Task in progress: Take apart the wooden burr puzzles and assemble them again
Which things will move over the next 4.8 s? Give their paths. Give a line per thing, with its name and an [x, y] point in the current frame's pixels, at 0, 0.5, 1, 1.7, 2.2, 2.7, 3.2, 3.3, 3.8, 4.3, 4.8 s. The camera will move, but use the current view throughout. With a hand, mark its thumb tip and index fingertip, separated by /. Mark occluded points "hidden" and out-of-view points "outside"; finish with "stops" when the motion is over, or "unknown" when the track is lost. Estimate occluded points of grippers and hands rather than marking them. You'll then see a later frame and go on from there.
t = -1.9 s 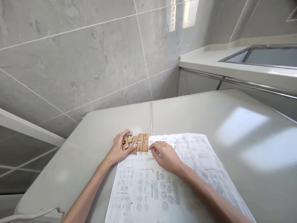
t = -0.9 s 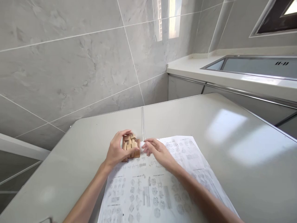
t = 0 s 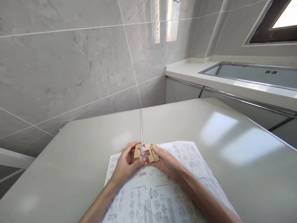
light notched wooden puzzle bar: [138, 152] [141, 151] [142, 158] [141, 152] [138, 153] [139, 149] [143, 147] [143, 147] [142, 148] [147, 154] [144, 160]
light notched wooden puzzle bar: [149, 153] [158, 148] [157, 149] [154, 150] [154, 149] [145, 151] [142, 153] [141, 154] [139, 155] [144, 161] [151, 163]
light notched wooden puzzle bar marked 2: [155, 153] [161, 145] [160, 145] [156, 144] [156, 141] [157, 156] [156, 157] [155, 158] [154, 156] [156, 142] [156, 143]
left hand: [143, 158]/[142, 143] [137, 150]/[146, 149] [141, 153]/[150, 155] [144, 156]/[152, 156] [142, 154]/[149, 155] [141, 153]/[145, 164] [138, 152]/[143, 167] [137, 152]/[143, 168] [139, 152]/[147, 159] [144, 156]/[152, 164] [144, 157]/[152, 158]
right hand: [152, 145]/[144, 147] [158, 138]/[151, 141] [159, 139]/[152, 146] [158, 142]/[152, 150] [155, 144]/[152, 148] [147, 157]/[146, 151] [146, 158]/[147, 157] [145, 158]/[147, 158] [146, 160]/[146, 157] [157, 142]/[156, 140] [157, 144]/[155, 144]

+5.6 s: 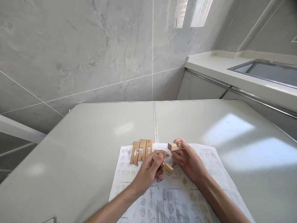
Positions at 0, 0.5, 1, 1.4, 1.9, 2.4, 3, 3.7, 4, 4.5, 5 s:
light notched wooden puzzle bar: [160, 155] [159, 154] [160, 155] [158, 151] [158, 152] [157, 153] [158, 156] [158, 159] [160, 162] [161, 153] [203, 149]
light notched wooden puzzle bar: [168, 167] [165, 167] [163, 166] [162, 159] [162, 158] [162, 160] [163, 160] [164, 157] [164, 158] [166, 149] hidden
light notched wooden puzzle bar marked 2: [175, 146] [173, 147] [172, 151] [168, 153] [167, 152] [166, 153] [166, 156] [168, 156] [169, 162] [169, 156] hidden
left hand: [162, 153]/[168, 161] [160, 154]/[162, 159] [159, 155]/[160, 151] [158, 154]/[156, 147] [168, 160]/[160, 145] [173, 167]/[160, 147] [176, 171]/[163, 149] [172, 167]/[163, 149] [171, 169]/[165, 150] [170, 166]/[162, 144] [168, 166]/[162, 149]
right hand: [181, 139]/[176, 148] [175, 144]/[172, 150] [169, 149]/[169, 153] [170, 148]/[170, 149] [165, 154]/[165, 152] [165, 155]/[165, 153] [166, 158]/[165, 155] [168, 150]/[169, 162] [168, 150]/[173, 164] [171, 145]/[175, 158] [207, 147]/[211, 153]

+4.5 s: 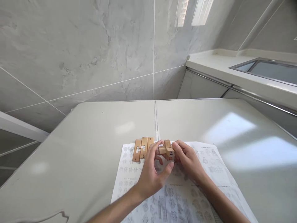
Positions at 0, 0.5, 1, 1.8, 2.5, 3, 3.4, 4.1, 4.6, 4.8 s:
light notched wooden puzzle bar: [163, 150] [204, 146] [214, 148] [216, 150] stops
left hand: [171, 163]/[163, 142] [170, 163]/[164, 146] [169, 161]/[166, 150] [171, 162]/[171, 156] [171, 164]/[173, 159] [172, 166]/[174, 161] [173, 166]/[174, 161] [173, 165]/[175, 161] [172, 169]/[175, 165] [171, 171]/[174, 166]
right hand: [172, 142]/[176, 155] [208, 144]/[212, 150] [219, 148]/[222, 154] [239, 192]/[231, 189] [234, 191]/[228, 189] [234, 190]/[228, 185] [234, 191]/[228, 187] [232, 191]/[230, 192] [192, 172]/[191, 171] [173, 155]/[173, 157]

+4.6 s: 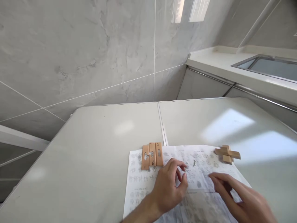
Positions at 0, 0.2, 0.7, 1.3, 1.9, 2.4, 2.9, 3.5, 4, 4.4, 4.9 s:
flat slotted wooden plate marked 1: [145, 157] [145, 157] [145, 157] hidden hidden [154, 162] [155, 158] stops
flat notched wooden plate marked 3: [152, 154] [152, 154] [152, 154] [155, 157] [157, 164] [160, 166] [161, 164] [164, 161] [168, 157] [173, 157] [174, 160]
flat wooden plate with oval slot: [159, 154] [159, 154] [159, 154] [161, 153] [164, 162] [169, 167] [168, 169] [177, 153] [182, 151] [187, 151] [187, 156]
left hand: [186, 177]/[188, 171] [185, 178]/[188, 173] [188, 182]/[191, 181] [168, 173]/[162, 141] [172, 179]/[169, 150] [161, 160]/[158, 155] [163, 168]/[157, 165] [168, 167]/[157, 167] [166, 160]/[161, 167] [168, 157]/[167, 165] [169, 159]/[168, 169]
right hand: [209, 179]/[205, 178] [186, 161]/[185, 164] [176, 151]/[177, 158] [178, 151]/[178, 157] [177, 151]/[178, 157] [178, 153]/[176, 156] [170, 180]/[166, 157] [175, 162]/[177, 145] [181, 160]/[180, 145] [198, 157]/[183, 145] [197, 167]/[180, 148]

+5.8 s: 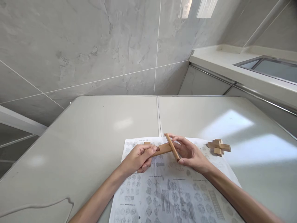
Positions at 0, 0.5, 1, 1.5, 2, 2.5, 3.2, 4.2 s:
flat slotted wooden plate marked 1: [147, 144] [147, 144] [147, 144] [147, 144] [147, 144] [156, 165] [172, 138] [169, 154]
flat notched wooden plate marked 3: [162, 149] [164, 153] [166, 153] [160, 143] [157, 140] [158, 140] [157, 140] [168, 160]
flat wooden plate with oval slot: [172, 147] [166, 153] [166, 154] [160, 143] [158, 141] [158, 141] [157, 141] hidden
left hand: [158, 147]/[156, 157] [160, 149]/[157, 160] [161, 150]/[158, 161] [154, 142]/[156, 152] [152, 141]/[158, 149] [154, 142]/[160, 149] [154, 144]/[156, 148] [165, 160]/[168, 163]
right hand: [178, 162]/[170, 143] [172, 168]/[169, 146] [171, 170]/[166, 145] [171, 168]/[166, 140] [166, 165]/[162, 148] [159, 176]/[153, 152] [174, 147]/[177, 135] [177, 168]/[175, 141]

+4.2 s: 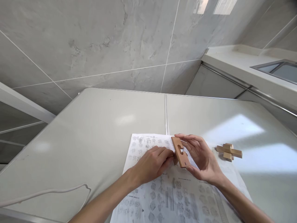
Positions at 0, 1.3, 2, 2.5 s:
flat slotted wooden plate marked 1: [180, 152] [174, 159] [175, 158] [172, 158]
flat notched wooden plate marked 3: [174, 158] [172, 152] [173, 149] [171, 148]
flat wooden plate with oval slot: hidden [175, 156] [174, 151] [171, 151]
left hand: [172, 158]/[174, 161] [172, 165]/[172, 148] [177, 170]/[172, 146] [175, 167]/[166, 146]
right hand: [186, 167]/[186, 139] [178, 175]/[176, 145] [180, 167]/[178, 146] [176, 165]/[175, 148]

